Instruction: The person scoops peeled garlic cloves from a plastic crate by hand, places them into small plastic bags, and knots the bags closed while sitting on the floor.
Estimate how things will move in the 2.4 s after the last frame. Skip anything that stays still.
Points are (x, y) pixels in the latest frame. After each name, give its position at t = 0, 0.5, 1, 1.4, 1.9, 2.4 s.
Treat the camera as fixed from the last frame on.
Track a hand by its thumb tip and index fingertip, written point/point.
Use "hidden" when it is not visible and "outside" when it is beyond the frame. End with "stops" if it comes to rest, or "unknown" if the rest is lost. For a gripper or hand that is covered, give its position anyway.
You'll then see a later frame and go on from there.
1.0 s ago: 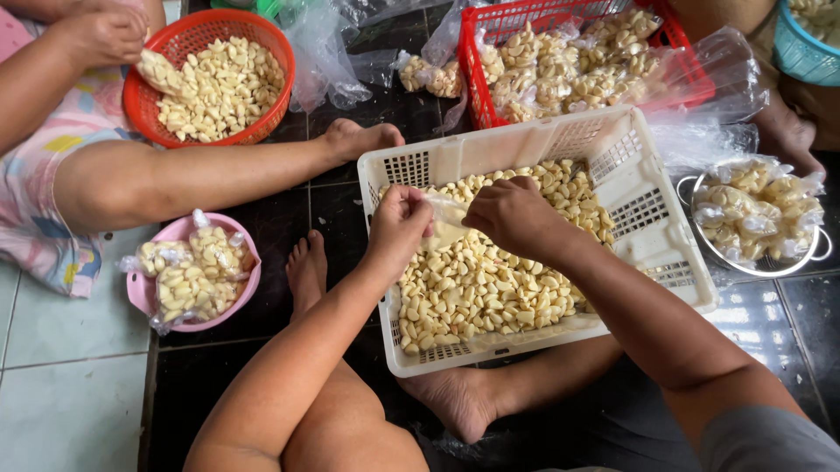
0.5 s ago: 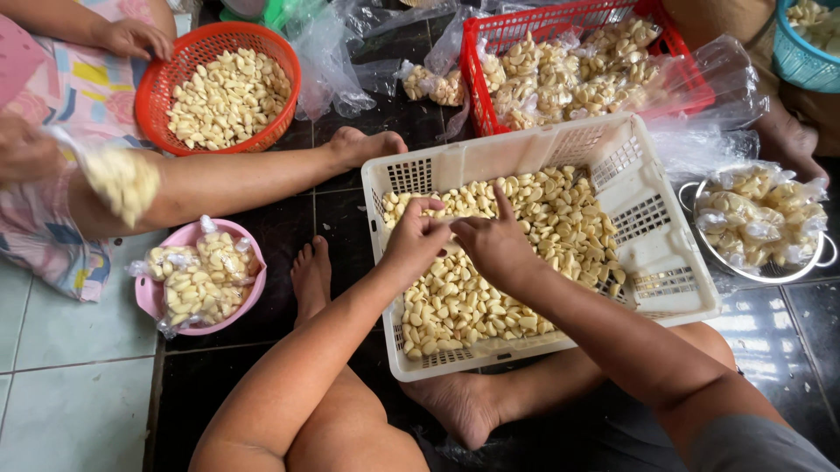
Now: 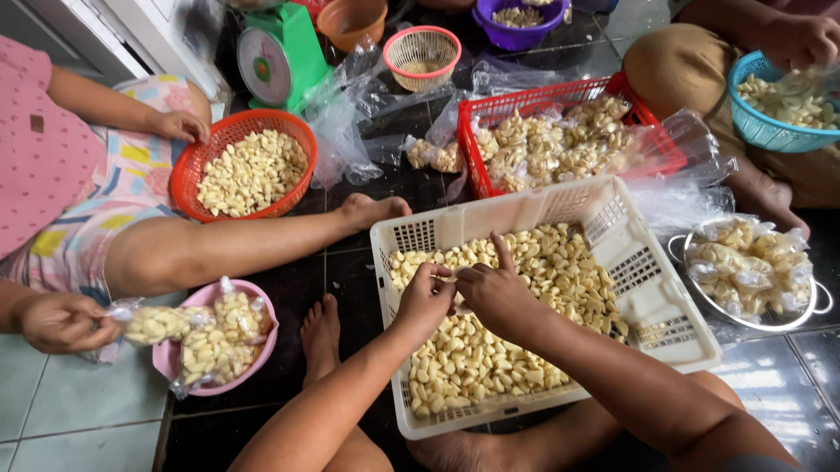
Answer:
handful of peeled garlic cloves: hidden hidden hidden (507, 321) (471, 262) hidden
left hand: (453, 287)/(449, 275) (444, 276)/(440, 272) (441, 270)/(438, 267) (436, 271)/(434, 267) (439, 268)/(437, 266) (435, 263)/(434, 262)
right hand: (458, 308)/(460, 293) (483, 338)/(470, 307) (499, 346)/(491, 330) (506, 329)/(493, 319) (465, 276)/(453, 255) (489, 256)/(476, 245)

